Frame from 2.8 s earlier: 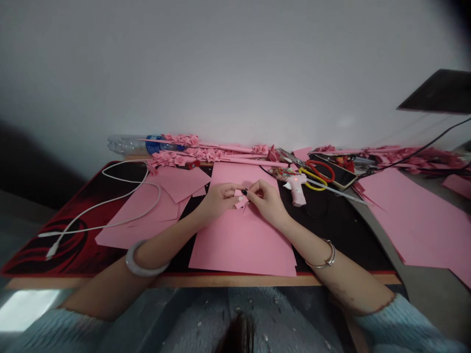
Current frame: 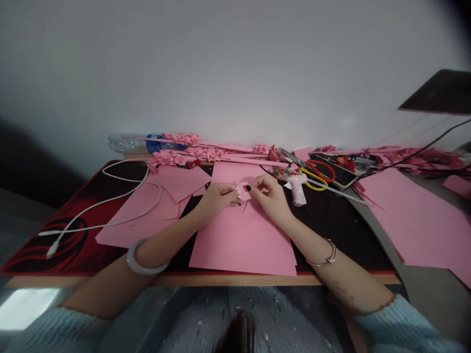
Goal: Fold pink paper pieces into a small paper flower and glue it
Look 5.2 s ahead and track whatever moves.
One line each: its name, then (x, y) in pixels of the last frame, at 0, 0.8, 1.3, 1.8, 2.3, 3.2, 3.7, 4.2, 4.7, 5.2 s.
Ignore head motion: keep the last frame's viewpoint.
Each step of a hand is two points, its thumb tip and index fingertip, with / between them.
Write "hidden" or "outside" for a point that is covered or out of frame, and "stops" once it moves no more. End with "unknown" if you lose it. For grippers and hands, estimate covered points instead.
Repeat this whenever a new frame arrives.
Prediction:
small folded pink paper piece: (243, 191) (242, 188) (241, 188) (240, 187) (242, 191) (240, 191) (242, 192) (242, 202) (243, 197) (239, 192)
left hand: (243, 192)/(245, 196) (243, 190)/(243, 194) (244, 193)/(243, 196) (243, 194)/(242, 192) (244, 193)/(243, 194) (240, 188)/(238, 187) (243, 192)/(235, 192) (245, 205)/(241, 208) (246, 201)/(244, 204) (244, 196)/(240, 200)
right hand: (250, 187)/(253, 189) (246, 196)/(251, 199) (246, 197)/(247, 197) (248, 192)/(247, 196) (246, 192)/(256, 202) (249, 189)/(252, 196) (248, 190)/(253, 197) (242, 197)/(249, 202) (252, 188)/(246, 191) (252, 190)/(246, 189)

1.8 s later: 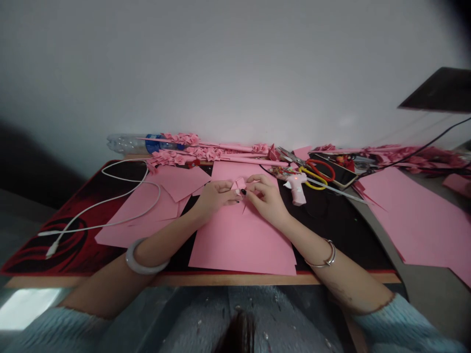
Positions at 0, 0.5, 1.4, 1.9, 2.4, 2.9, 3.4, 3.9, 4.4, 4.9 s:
small folded pink paper piece: (239, 186) (241, 190) (240, 191) (241, 192) (241, 201) (243, 197) (239, 192) (240, 199) (242, 201) (240, 196)
left hand: (242, 193)/(241, 192) (244, 192)/(243, 193) (240, 188)/(237, 186) (242, 191)/(235, 191) (244, 204)/(240, 207) (245, 200)/(243, 204) (243, 196)/(240, 200) (244, 199)/(243, 204) (248, 203)/(248, 207) (245, 196)/(246, 199)
right hand: (248, 191)/(247, 196) (246, 191)/(255, 202) (249, 188)/(252, 195) (248, 189)/(252, 197) (242, 196)/(248, 201) (251, 187)/(245, 190) (252, 189)/(245, 188) (245, 195)/(243, 196) (244, 193)/(246, 200) (251, 188)/(240, 198)

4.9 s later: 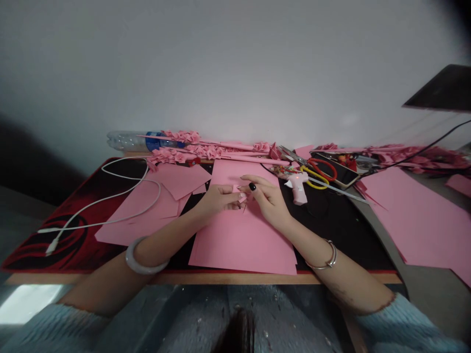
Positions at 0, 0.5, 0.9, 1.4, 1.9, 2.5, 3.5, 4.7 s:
left hand: (246, 195)/(246, 198) (244, 192)/(246, 196) (248, 200)/(247, 206) (248, 201)/(247, 208) (247, 198)/(246, 206) (244, 192)/(245, 199) (246, 204)/(246, 199) (244, 191)/(241, 199)
right hand: (252, 187)/(241, 196) (255, 183)/(241, 189) (244, 194)/(253, 202) (246, 192)/(256, 202) (246, 192)/(255, 201) (255, 184)/(258, 188) (248, 193)/(250, 198) (245, 193)/(253, 202)

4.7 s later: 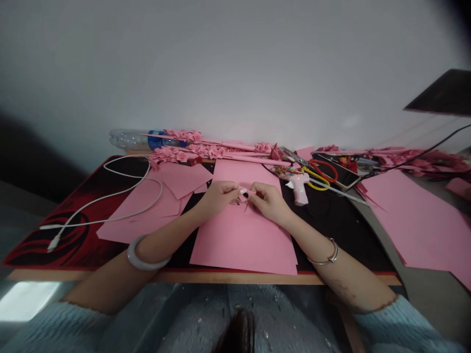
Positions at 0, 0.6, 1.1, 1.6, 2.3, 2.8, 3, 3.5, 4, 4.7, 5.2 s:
left hand: (245, 191)/(242, 199) (248, 194)/(245, 197) (246, 195)/(244, 198) (246, 201)/(246, 204) (250, 197)/(251, 199) (246, 194)/(248, 198) (245, 190)/(249, 196) (251, 199)/(252, 202) (248, 201)/(247, 206) (245, 194)/(243, 197) (239, 188)/(239, 197)
right hand: (246, 193)/(255, 202) (249, 187)/(256, 197) (251, 191)/(247, 185) (246, 194)/(244, 195) (253, 186)/(246, 194) (259, 186)/(245, 195) (261, 187)/(247, 196) (251, 187)/(250, 185) (247, 192)/(255, 201) (250, 189)/(252, 195) (252, 191)/(248, 192)

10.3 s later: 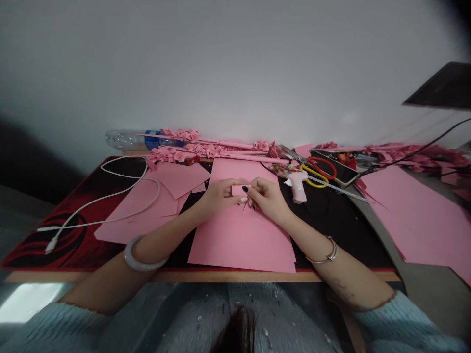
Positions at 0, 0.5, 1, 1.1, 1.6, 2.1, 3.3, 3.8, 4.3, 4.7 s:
small folded pink paper piece: (239, 191) (240, 193) (240, 188) (240, 188) (240, 189) (240, 190) (243, 200) (245, 196) (244, 199) (246, 202)
right hand: (246, 188)/(251, 194) (245, 189)/(250, 192) (251, 187)/(241, 175) (251, 187)/(241, 175) (251, 188)/(241, 182) (251, 187)/(242, 186) (244, 195)/(251, 200) (251, 186)/(242, 187) (250, 190)/(239, 187) (247, 194)/(243, 196)

